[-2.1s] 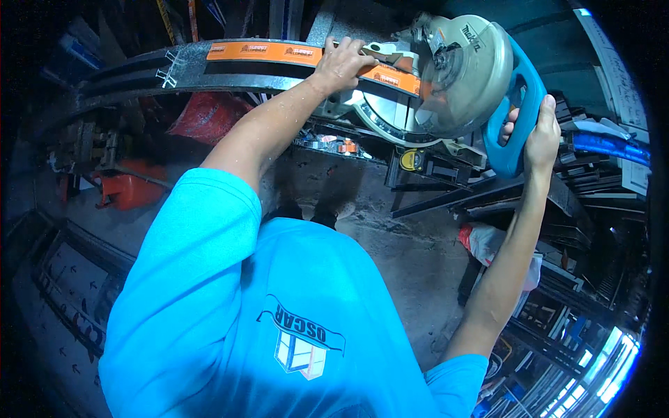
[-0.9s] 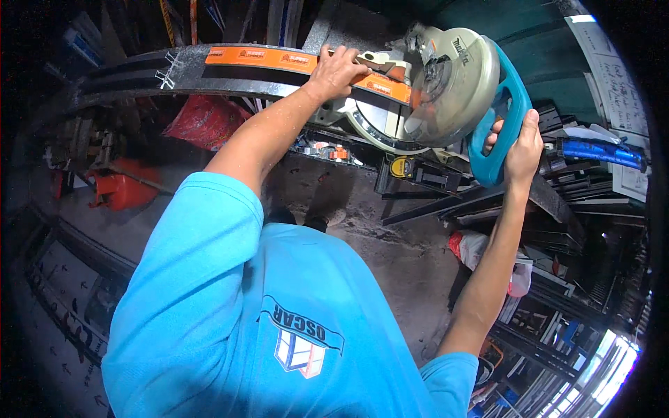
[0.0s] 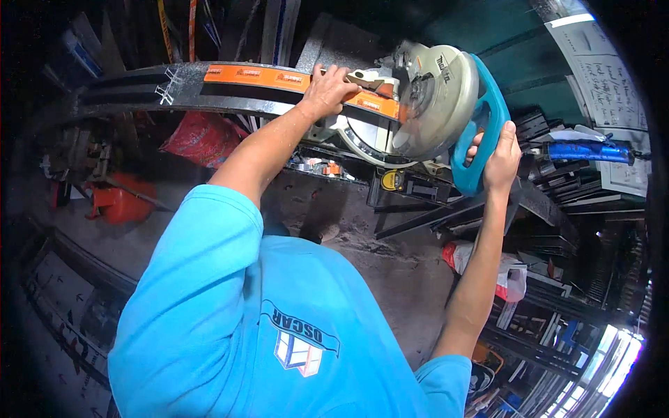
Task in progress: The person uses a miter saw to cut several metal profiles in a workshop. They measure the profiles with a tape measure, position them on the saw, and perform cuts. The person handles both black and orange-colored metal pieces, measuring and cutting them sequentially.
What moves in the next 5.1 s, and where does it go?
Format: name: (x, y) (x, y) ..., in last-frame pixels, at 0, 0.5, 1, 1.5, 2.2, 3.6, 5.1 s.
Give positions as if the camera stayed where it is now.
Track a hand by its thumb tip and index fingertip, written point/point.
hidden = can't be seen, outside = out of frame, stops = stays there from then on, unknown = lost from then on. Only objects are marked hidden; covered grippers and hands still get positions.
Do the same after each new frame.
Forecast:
black metal profile with orange film: (305, 85) (304, 84) (307, 87) (293, 111) (282, 90) (298, 80) (311, 80)
miter saw with teal handle: (441, 106) (440, 107) (456, 91) (462, 87) (465, 85) (450, 66) (438, 60)
left hand: (339, 99)/(358, 90) (339, 99)/(358, 90) (337, 98)/(356, 88) (305, 117)/(332, 99) (232, 73)/(231, 70) (308, 94)/(332, 84) (315, 93)/(340, 80)

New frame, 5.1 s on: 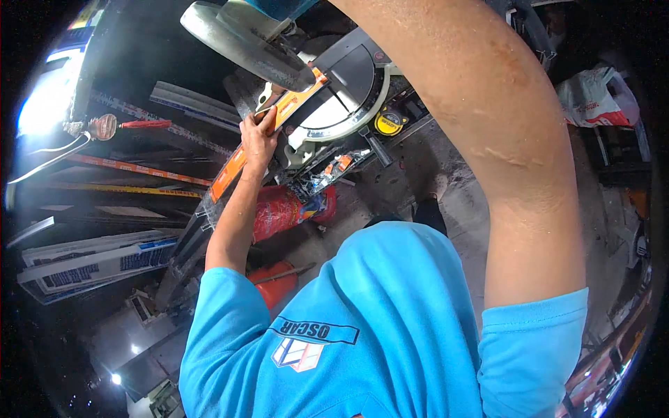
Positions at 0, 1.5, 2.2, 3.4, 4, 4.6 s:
miter saw with teal handle: (256, 31) (255, 33) (255, 34) (290, 18) (310, 34) (312, 36)
left hand: (277, 129)/(274, 106) (276, 128)/(275, 105) (276, 128)/(275, 105) (281, 121)/(283, 99) (286, 118)/(287, 97) (288, 118)/(286, 95)
right hand: outside outside outside outside outside outside/(334, 1)

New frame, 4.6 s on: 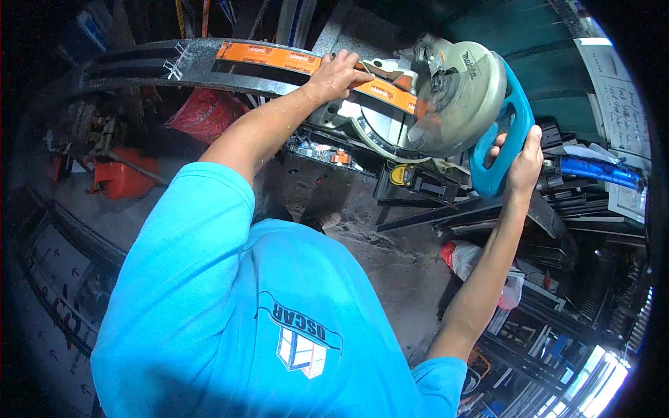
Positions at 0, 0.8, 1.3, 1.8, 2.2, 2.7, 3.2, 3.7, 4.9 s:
black metal profile with orange film: (324, 69) (320, 69) (322, 70) (321, 71) (321, 71) (320, 74) (334, 97) (338, 111) (382, 186)
miter saw with teal handle: (464, 104) (462, 106) (461, 104) (461, 106) (460, 108) (480, 88) (482, 80) (501, 82) (512, 77)
left hand: (348, 84)/(373, 75) (346, 85)/(372, 76) (345, 87)/(372, 77) (348, 84)/(371, 77) (347, 85)/(371, 77) (345, 87)/(367, 80) (317, 111)/(346, 81) (349, 115)/(343, 102) (392, 165)/(385, 168)
right hand: (538, 128)/(508, 132) (536, 130)/(506, 134) (533, 131)/(506, 133) (531, 133)/(503, 134) (528, 135)/(500, 136) (558, 78)/(523, 95) (541, 56)/(546, 64) (441, 122)/(503, 103) (492, 91)/(520, 66)

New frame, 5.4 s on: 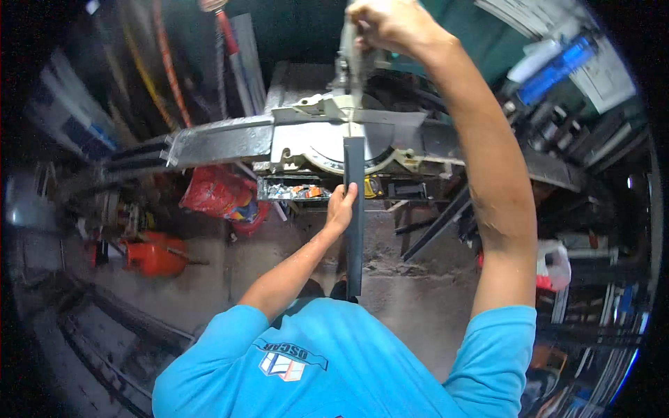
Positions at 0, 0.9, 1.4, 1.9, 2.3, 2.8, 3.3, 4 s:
miter saw with teal handle: (371, 44) (351, 40) (378, 40) (341, 36) (366, 33) (366, 39) (378, 45) (372, 46)
left hand: (350, 183)/(350, 195) (367, 177)/(365, 191) (371, 175)/(368, 188) (365, 173)/(362, 184) (373, 178)/(370, 189) (375, 183)/(371, 193) (358, 188)/(355, 197) (362, 182)/(361, 198)
right hand: (360, 25)/(356, 19) (313, 11)/outside (313, 26)/outside (301, 22)/outside (331, 6)/outside (340, 12)/outside (353, 25)/outside (365, 25)/(396, 2)

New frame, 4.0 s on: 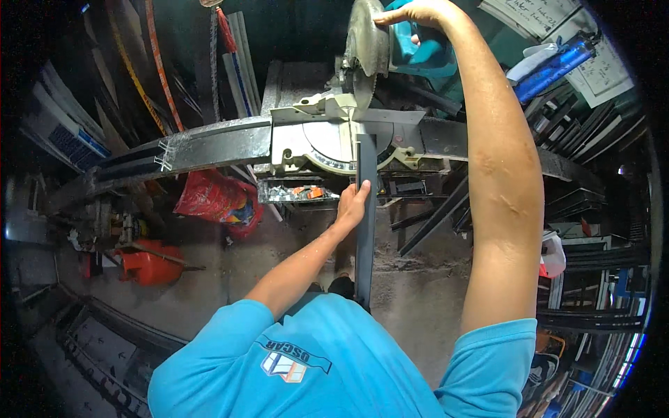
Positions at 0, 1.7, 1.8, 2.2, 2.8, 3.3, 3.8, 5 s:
miter saw with teal handle: (385, 46) (389, 72) (389, 72) (390, 77) (390, 80) (390, 82) (389, 83) (386, 86)
right hand: (380, 24)/(409, 3) (380, 59)/(419, 28) (379, 61)/(419, 30) (381, 67)/(417, 35) (380, 70)/(418, 38) unknown

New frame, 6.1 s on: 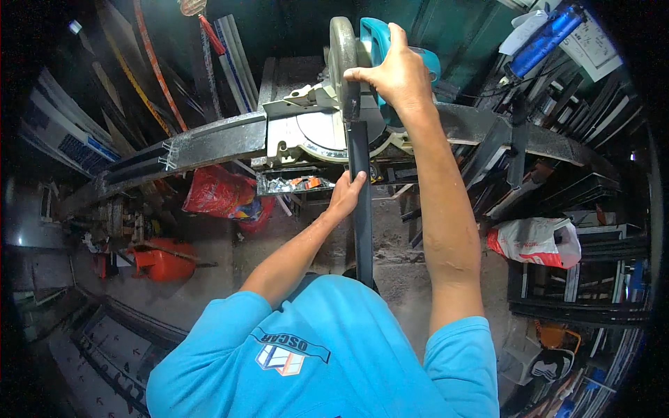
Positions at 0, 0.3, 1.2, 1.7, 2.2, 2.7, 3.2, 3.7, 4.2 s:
black metal profile with orange film: (362, 202) (362, 202) (362, 203) (281, 211) (312, 230) (327, 200) (351, 189) (361, 191) (361, 200)
miter saw with teal handle: (362, 71) (363, 72) (359, 52) (357, 58) (346, 40) (346, 40) (347, 34) (347, 26) (352, 26)
left hand: (362, 172)/(361, 180) (362, 172)/(360, 181) (360, 171)/(361, 179) (225, 202)/(239, 194) (269, 225)/(291, 224) (331, 198)/(328, 180) (347, 168)/(345, 166) (357, 162)/(357, 178) (360, 169)/(360, 186)
right hand: (346, 74)/(393, 29) (346, 76)/(393, 31) (345, 44)/(388, 5) (354, 60)/(345, 23) (308, 263)/(306, 217) (306, 224)/(324, 186) (338, 96)/(344, 45) (347, 5)/outside (347, 1)/outside

